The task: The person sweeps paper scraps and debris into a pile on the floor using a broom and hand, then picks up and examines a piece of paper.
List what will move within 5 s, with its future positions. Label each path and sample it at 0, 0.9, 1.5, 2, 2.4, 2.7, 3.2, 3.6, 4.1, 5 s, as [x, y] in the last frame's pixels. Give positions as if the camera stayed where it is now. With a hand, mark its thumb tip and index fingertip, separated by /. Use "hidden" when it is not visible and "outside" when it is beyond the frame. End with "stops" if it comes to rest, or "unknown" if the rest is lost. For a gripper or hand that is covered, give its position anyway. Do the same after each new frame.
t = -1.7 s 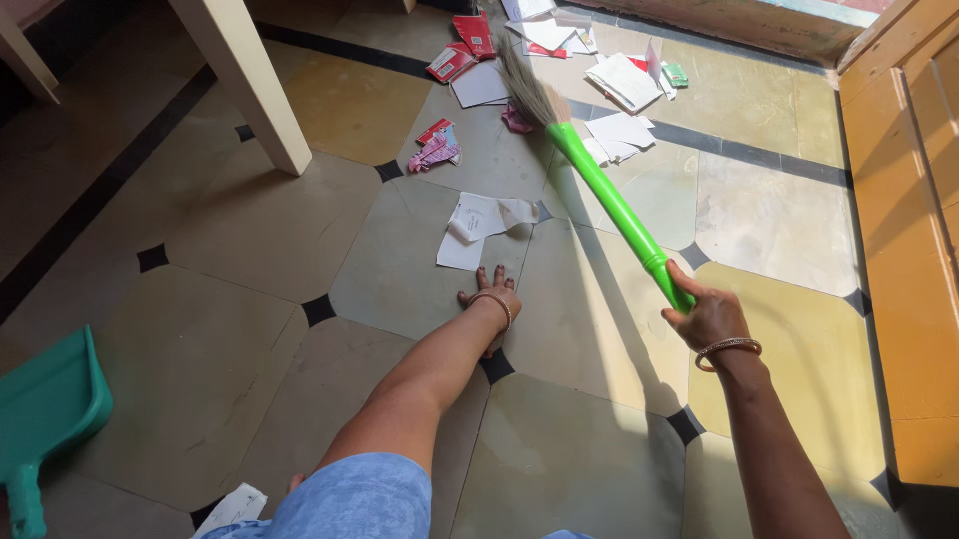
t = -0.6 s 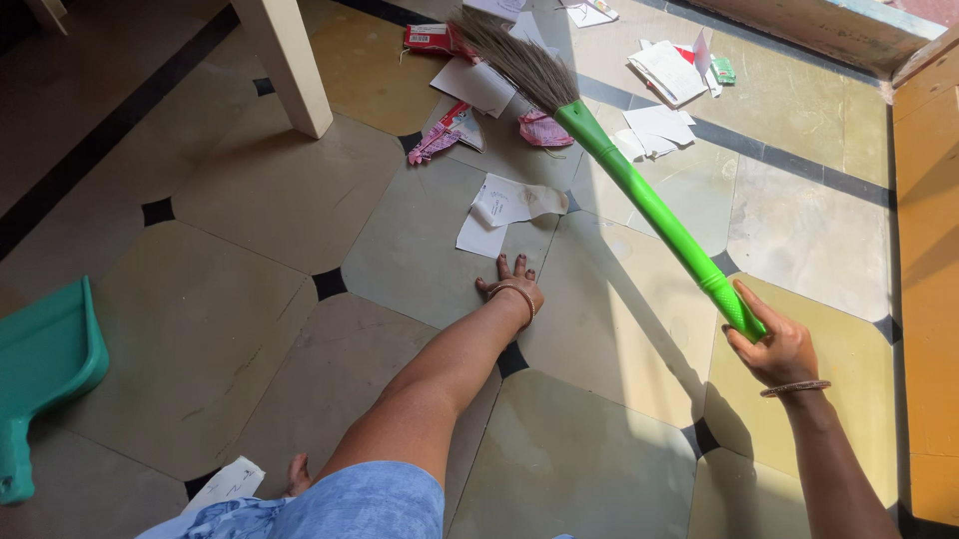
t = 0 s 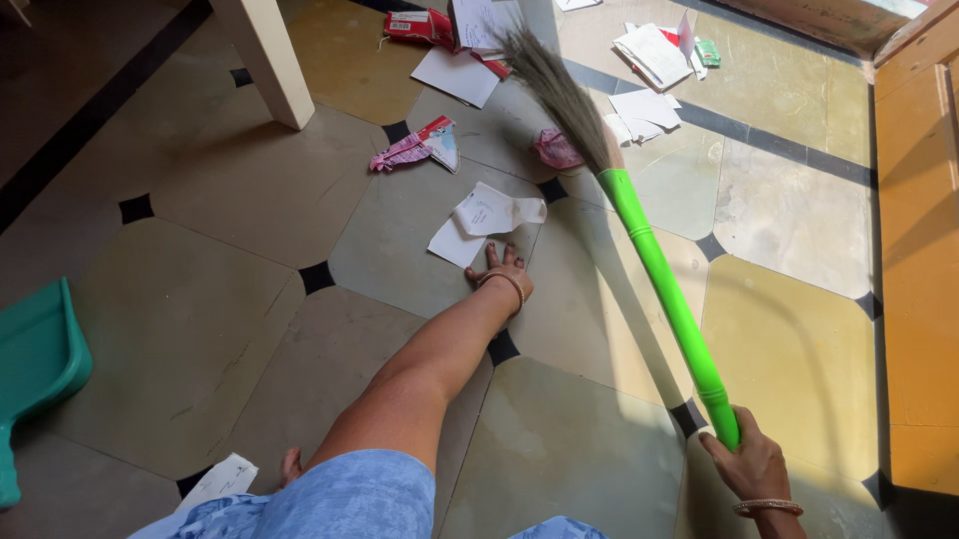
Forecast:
green-handled grass broom: [637, 232] [680, 163] [470, 134] [486, 195] [440, 192] [448, 210] [376, 247] [320, 103] [323, 169] [516, 71]
left hand: [489, 328]/[520, 263] [483, 329]/[517, 263] [489, 236]/[464, 230] [393, 318]/[393, 260] [347, 309]/[353, 249] [291, 338]/[312, 284] [174, 390]/[205, 321] [248, 227]/[247, 169] [139, 329]/[156, 259] [460, 136]/[461, 109]
right hand: [702, 436]/[727, 414] [667, 307]/[707, 264] [534, 292]/[568, 267] [511, 264]/[546, 240] [510, 265]/[544, 241] [510, 264]/[544, 242] [503, 270]/[537, 242] [505, 279]/[541, 247] stops

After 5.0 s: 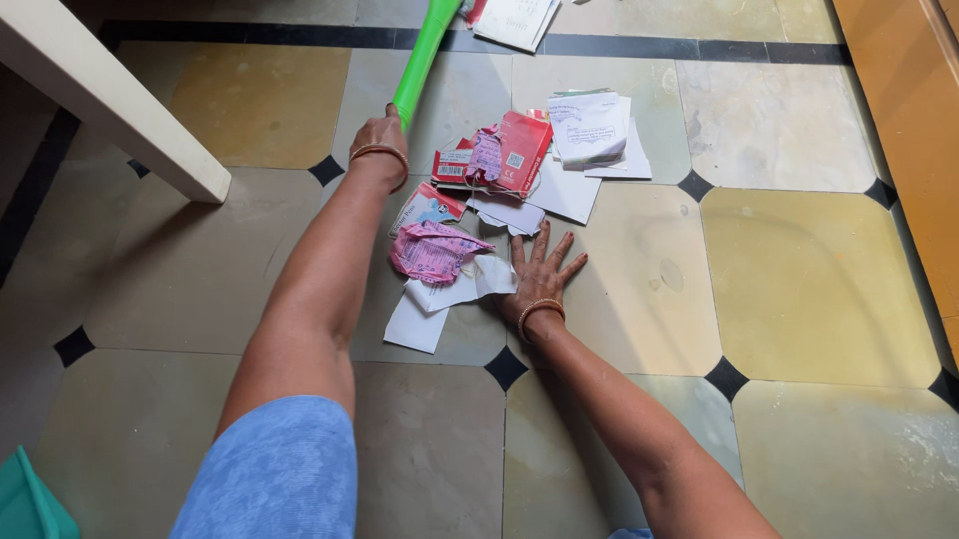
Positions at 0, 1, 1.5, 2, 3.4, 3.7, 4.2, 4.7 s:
green-handled grass broom: [427, 45] [487, 34] [441, 121] [367, 75] [310, 203] [335, 289] [375, 302] [366, 255]
left hand: [393, 139]/[384, 108] [437, 106]/[438, 68] [307, 244]/[333, 191] [247, 273]/[235, 197] [222, 410]/[213, 335] outside/[156, 469] [214, 538]/[218, 467] [198, 497]/[192, 425]
right hand: [492, 283]/[518, 233] [492, 285]/[515, 231] [487, 275]/[511, 228] [487, 282]/[511, 232] [489, 294]/[515, 244] [485, 280]/[515, 254] [492, 277]/[515, 240] [485, 293]/[512, 246]

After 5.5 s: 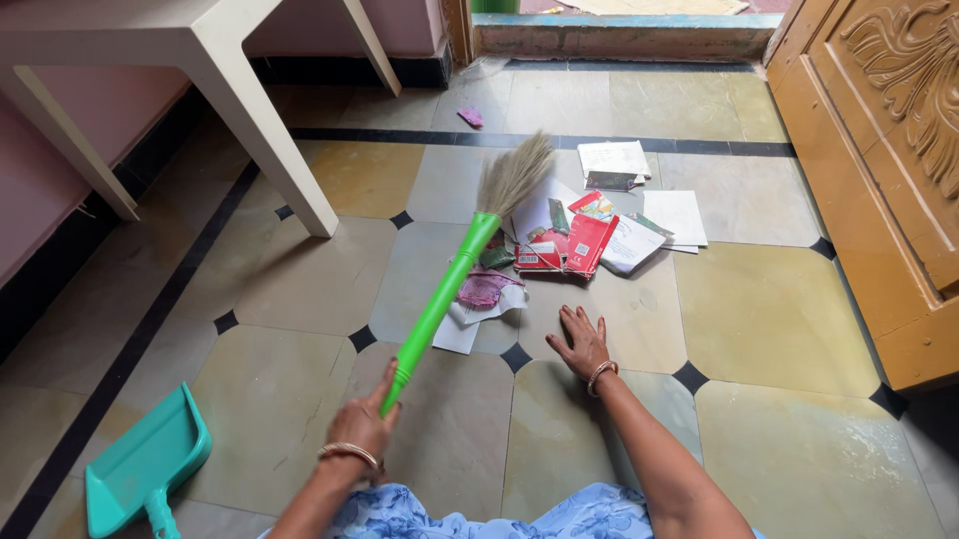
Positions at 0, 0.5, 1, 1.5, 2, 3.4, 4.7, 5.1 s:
green-handled grass broom: [465, 262] [545, 260] [506, 263] [544, 258] [590, 285] [585, 245] [585, 250] [541, 319]
left hand: [397, 408]/[392, 357] [506, 371]/[485, 340] [471, 436]/[449, 363] [468, 436]/[450, 362] [473, 430]/[451, 364] [474, 414]/[449, 354] [462, 392]/[441, 354] [420, 398]/[398, 366]
right hand: [543, 338]/[559, 305] [532, 319]/[553, 289] [529, 338]/[540, 289] [630, 336]/[624, 298] [627, 361]/[636, 322] [596, 319]/[614, 289] [615, 346]/[632, 311] [621, 401]/[622, 353]

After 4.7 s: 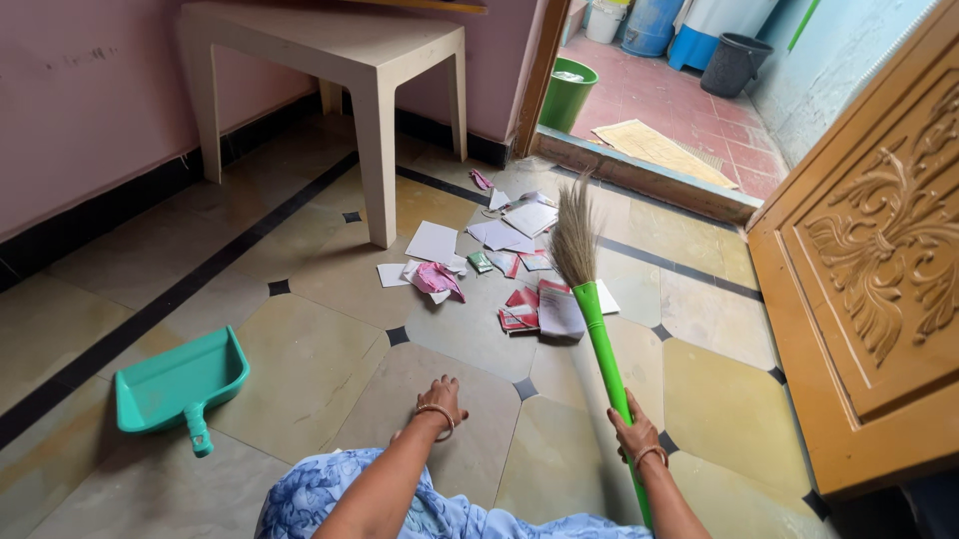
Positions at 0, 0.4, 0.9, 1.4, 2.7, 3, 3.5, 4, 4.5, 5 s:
green-handled grass broom: [598, 329] [562, 379] [619, 418] [574, 390] [564, 342] [571, 396] [629, 341] [589, 339] [531, 342] [569, 351]
red cardboard carton: [520, 311] [520, 311] [520, 311] [520, 311] [520, 311] [461, 340] [461, 307] [437, 329] [455, 315] [469, 330]
left hand: [467, 423]/[454, 386] [432, 416]/[418, 384] [421, 389]/[403, 370] [469, 421]/[467, 382] [492, 419]/[474, 360] [482, 390]/[464, 346] [452, 331]/[447, 336] [429, 354]/[414, 345] [439, 350]/[433, 334] [445, 344]/[445, 327]
right hand: [607, 412]/[624, 389] [606, 458]/[611, 420] [670, 502]/[673, 466] [639, 472]/[645, 441] [595, 418]/[604, 400] [647, 480]/[660, 485] [661, 435]/[673, 445] [617, 425]/[633, 440] [572, 433]/[591, 436] [589, 424]/[603, 442]

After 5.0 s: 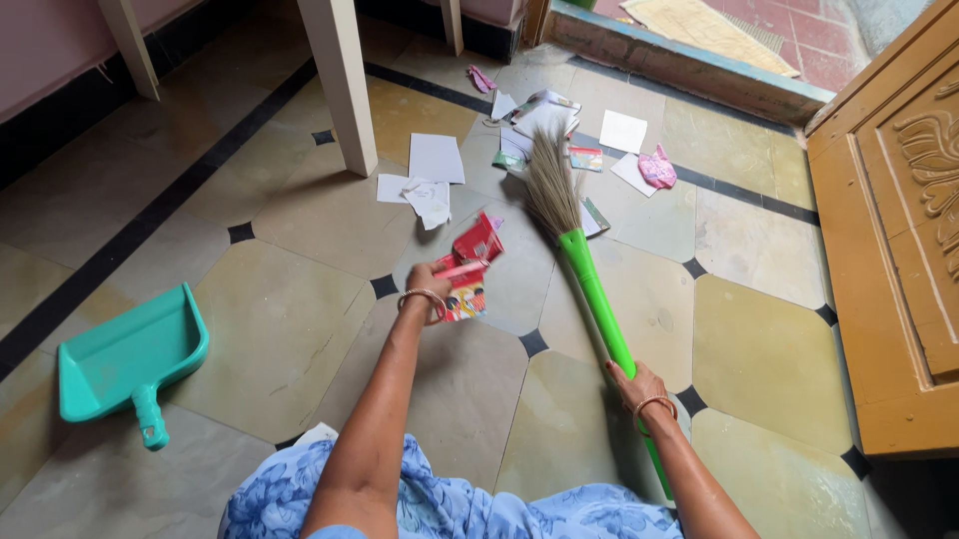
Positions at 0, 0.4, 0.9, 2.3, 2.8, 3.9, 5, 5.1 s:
green-handled grass broom: [590, 292] [597, 292] [597, 292] [597, 272] [570, 267] [560, 246] [523, 168] [509, 182]
red cardboard carton: [469, 269] [541, 315] [548, 337] [484, 216] stops
left hand: [444, 279]/[443, 259] [513, 320]/[522, 309] [510, 336]/[523, 336] [478, 246]/[446, 232] [477, 411]/[476, 330] [476, 404]/[441, 307] [475, 389]/[452, 292] [476, 389]/[452, 292]
right hand: [607, 363]/[622, 379] [586, 320]/[572, 340] [579, 342]/[581, 343] [615, 381]/[655, 353] [605, 365]/[619, 335] [602, 351]/[612, 305] [525, 214]/[535, 196] [525, 240]/[532, 215]

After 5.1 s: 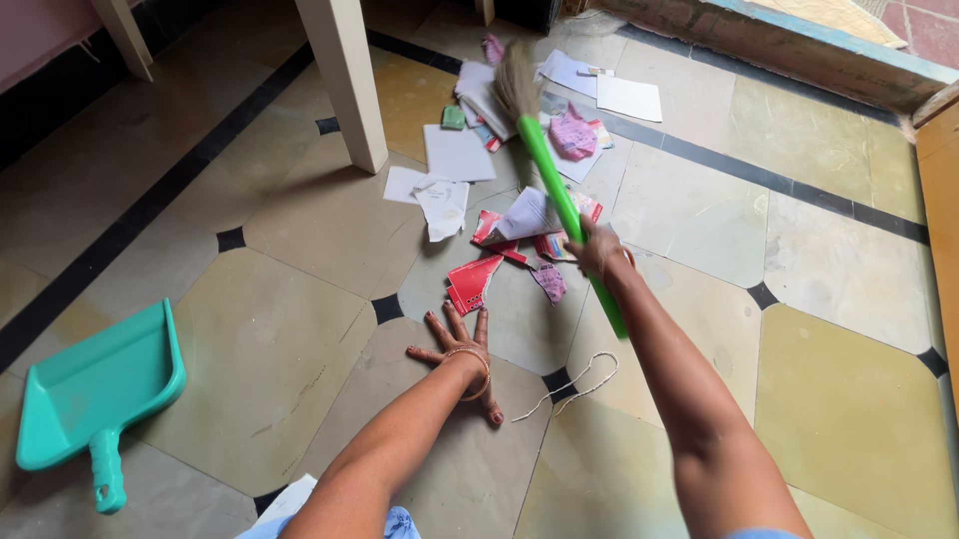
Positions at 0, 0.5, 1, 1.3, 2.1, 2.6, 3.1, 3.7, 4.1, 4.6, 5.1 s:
green-handled grass broom: [551, 180] [622, 276] [584, 300] [476, 186] [577, 151] [647, 116] [702, 235] [677, 260] [684, 128] [547, 143] [789, 302]
right hand: [565, 246]/[576, 216] [654, 407]/[669, 349] [580, 405]/[598, 344] [475, 261]/[501, 207] [548, 200]/[552, 200] [633, 191]/[640, 169] [804, 389]/[813, 336] [787, 408]/[790, 361] [730, 267]/[746, 223] [638, 225]/[621, 182] [918, 501]/[946, 450]

